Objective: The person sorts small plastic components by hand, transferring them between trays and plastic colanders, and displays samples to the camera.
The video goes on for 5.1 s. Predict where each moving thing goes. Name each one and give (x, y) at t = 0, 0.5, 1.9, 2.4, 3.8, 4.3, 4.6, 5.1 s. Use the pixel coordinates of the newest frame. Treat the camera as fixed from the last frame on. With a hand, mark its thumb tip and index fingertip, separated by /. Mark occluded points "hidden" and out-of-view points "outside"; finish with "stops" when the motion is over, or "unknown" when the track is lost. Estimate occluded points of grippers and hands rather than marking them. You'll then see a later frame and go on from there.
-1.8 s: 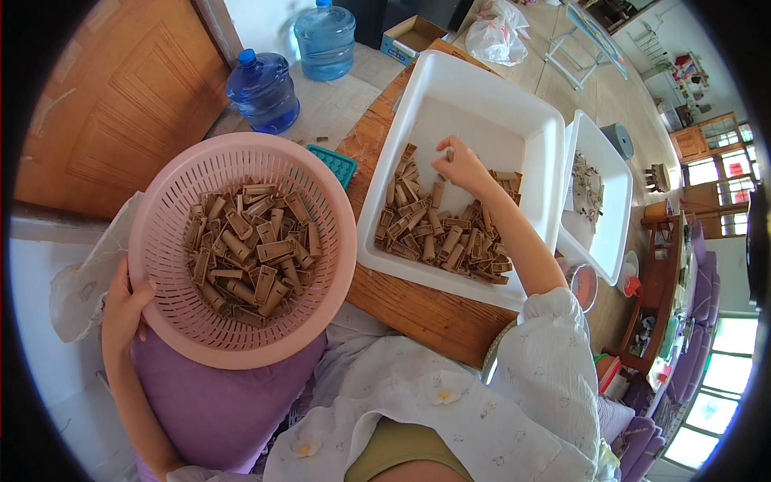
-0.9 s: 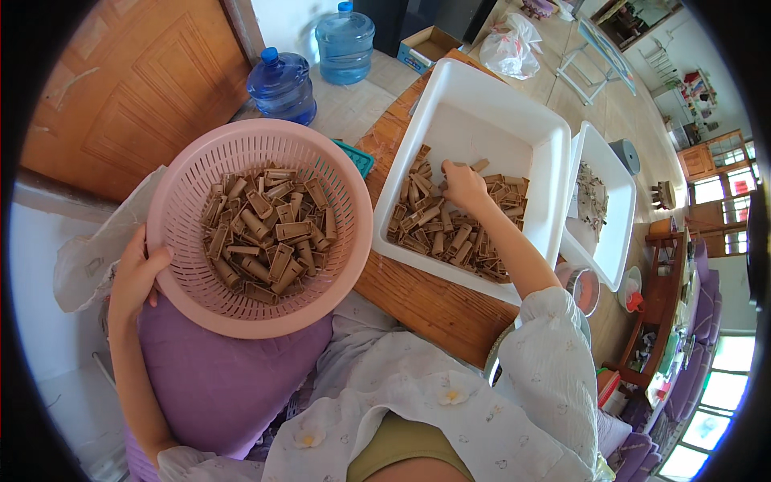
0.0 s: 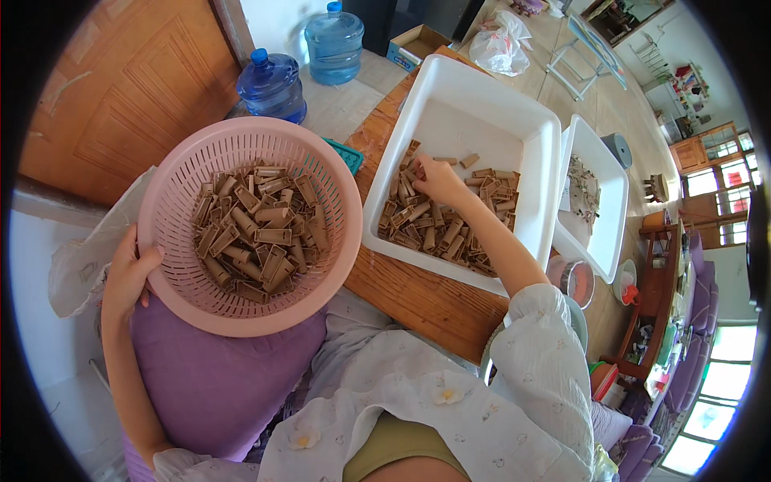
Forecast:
handful of brown plastic pieces: (417, 171) (445, 196) (273, 212) hidden hidden hidden hidden hidden
handful of brown plastic pieces: hidden hidden hidden (459, 198) (483, 178) (506, 160) (483, 162) (506, 153)
right hand: (418, 179)/(417, 162) (442, 199)/(450, 187) (346, 194)/(317, 125) (463, 194)/(457, 189) (491, 183)/(478, 167) (498, 165)/(498, 158) (482, 167)/(477, 162) (501, 166)/(499, 150)

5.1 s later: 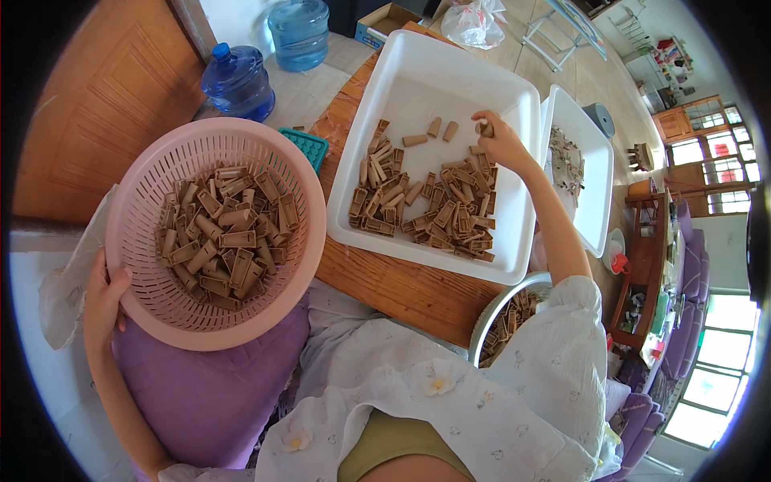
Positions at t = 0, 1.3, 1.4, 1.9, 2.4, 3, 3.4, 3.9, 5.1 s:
handful of brown plastic pieces: (484, 129) (481, 137) (469, 112) hidden hidden hidden hidden hidden hidden
handful of brown plastic pieces: hidden hidden hidden hidden (459, 140) (453, 135) (467, 113) (437, 128) hidden
right hand: (480, 142)/(477, 126) (471, 148)/(476, 135) (450, 126)/(454, 114) (394, 116)/(380, 91) (459, 153)/(455, 147) (448, 145)/(447, 126) (459, 118)/(467, 108) (436, 122)/(452, 111) (409, 136)/(415, 126)

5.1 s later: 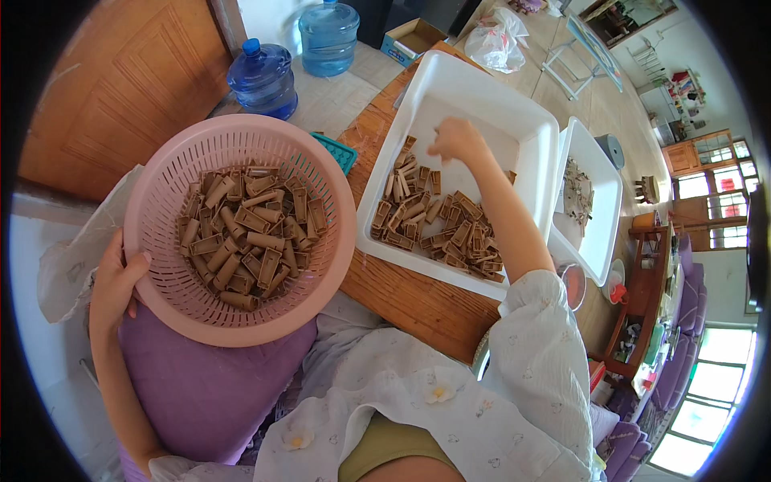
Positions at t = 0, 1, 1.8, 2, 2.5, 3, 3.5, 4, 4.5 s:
handful of brown plastic pieces: (429, 180) (451, 143) hidden hidden hidden hidden hidden hidden hidden
handful of brown plastic pieces: hidden hidden (467, 195) (468, 200) (475, 191) (451, 198) (454, 208) (480, 168) hidden
right hand: (432, 155)/(438, 145) (436, 140)/(441, 146) (463, 204)/(464, 181) (470, 212)/(464, 188) (471, 202)/(468, 196) (450, 213)/(453, 194) (456, 224)/(454, 204) (480, 174)/(478, 165) (389, 180)/(367, 129)

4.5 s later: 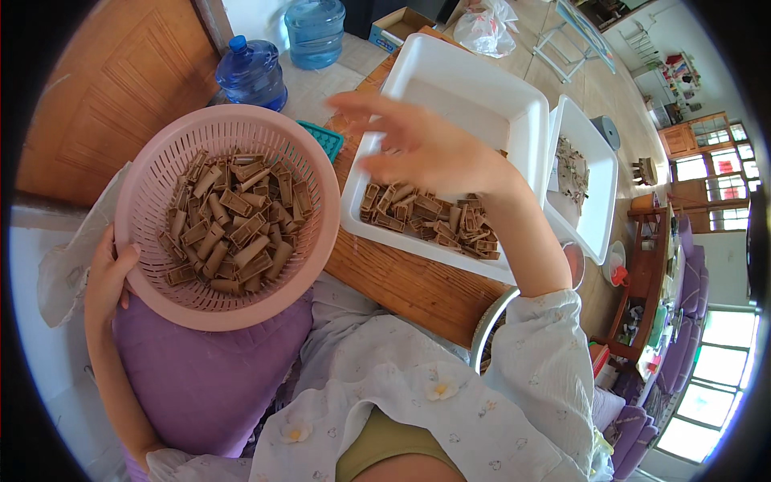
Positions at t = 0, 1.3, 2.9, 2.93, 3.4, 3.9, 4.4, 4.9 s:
handful of brown plastic pieces: hidden (490, 180) (448, 140) (446, 138) hidden hidden hidden hidden
handful of brown plastic pieces: hidden hidden hidden hidden (513, 162) (489, 155) (478, 165) (473, 142)
right hand: (374, 156)/(350, 107) (495, 184)/(487, 174) (445, 147)/(459, 136) (443, 145)/(457, 134) (313, 135)/(309, 75) (494, 160)/(489, 147) (478, 166)/(482, 152) (469, 134)/(487, 126)

